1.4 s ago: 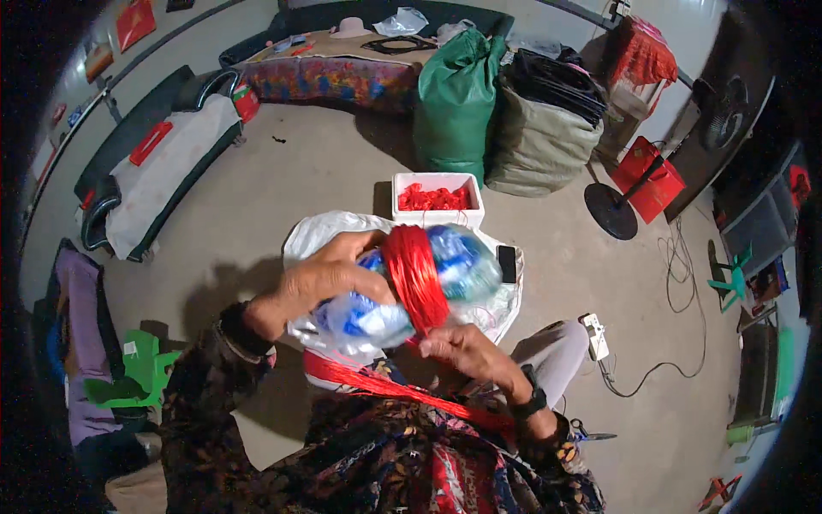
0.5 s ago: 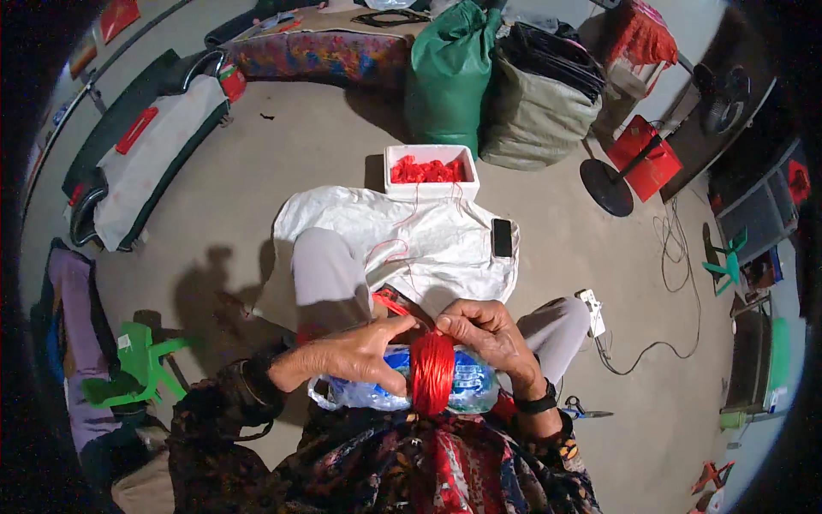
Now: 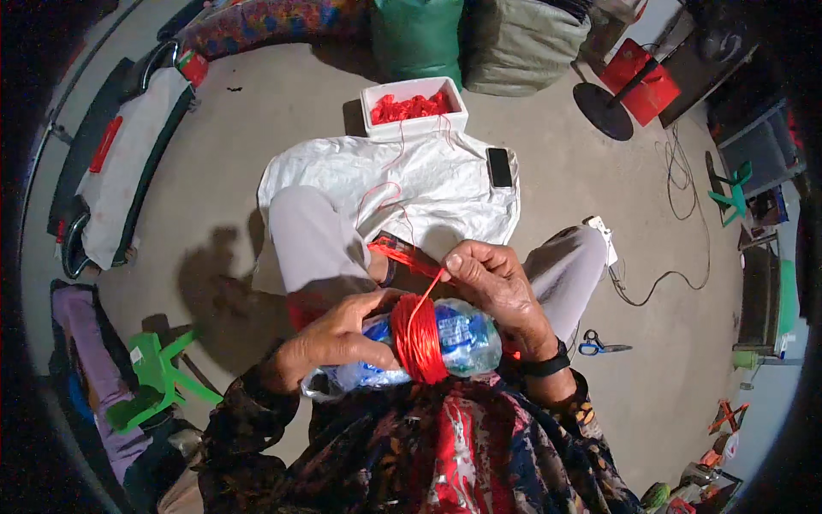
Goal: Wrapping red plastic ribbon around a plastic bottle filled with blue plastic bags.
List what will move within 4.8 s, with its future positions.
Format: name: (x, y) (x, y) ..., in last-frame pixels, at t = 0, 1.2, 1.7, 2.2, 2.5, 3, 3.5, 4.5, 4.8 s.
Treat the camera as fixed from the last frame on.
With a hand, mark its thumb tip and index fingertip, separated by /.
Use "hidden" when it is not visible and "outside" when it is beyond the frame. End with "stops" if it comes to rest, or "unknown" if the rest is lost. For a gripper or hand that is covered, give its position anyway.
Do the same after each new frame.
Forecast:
clear plastic bottle with blue bags: (411, 346) (431, 360) (399, 314) (380, 234) (393, 235) (405, 235) (448, 291) (410, 199) (409, 208)
red plastic ribbon: (417, 338) (428, 356) (396, 313) (389, 224) (406, 223) (417, 227) (451, 283) (408, 200) (418, 200)
left hand: (396, 371)/(421, 302) (398, 383)/(419, 308) (380, 346)/(395, 267) (369, 250)/(385, 203) (393, 254)/(405, 202) (391, 262)/(410, 180) (426, 317)/(443, 220) (385, 222)/(394, 166) (386, 208)/(404, 165)
right hand: (450, 259)/(443, 274) (414, 290)/(416, 302) (419, 291)/(410, 278) (437, 296)/(432, 290) (458, 299)/(449, 286) (447, 263)/(434, 248) (457, 198)/(451, 210) (468, 251)/(461, 262) (465, 283)/(461, 280)

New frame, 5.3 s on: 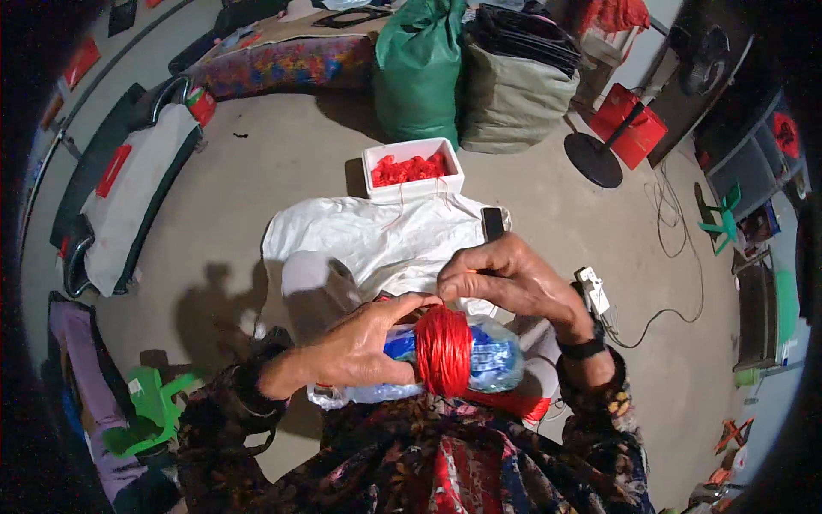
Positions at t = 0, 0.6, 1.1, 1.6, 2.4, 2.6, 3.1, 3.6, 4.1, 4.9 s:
clear plastic bottle with blue bags: (430, 357) (375, 293) (377, 327) (388, 344) (390, 349) (393, 347) (389, 350) (389, 361) (366, 379) (362, 398)
red plastic ribbon: (443, 351) (383, 285) (384, 318) (394, 329) (392, 331) (394, 330) (390, 329) (390, 329) (369, 360) (363, 385)
left hand: (412, 377)/(442, 306) (362, 316)/(377, 251) (386, 348)/(372, 286) (392, 361)/(371, 310) (399, 374)/(369, 328) (397, 372)/(368, 325) (391, 374)/(361, 337) (362, 344)/(358, 325) (350, 374)/(348, 338) (341, 404)/(348, 359)
right hand: (450, 293)/(447, 298) (461, 299)/(461, 311) (444, 319)/(445, 321) (427, 345)/(416, 319) (412, 357)/(416, 323) (415, 350)/(419, 316) (411, 346)/(414, 316) (411, 344)/(413, 315) (394, 377)/(389, 335) (386, 407)/(374, 358)

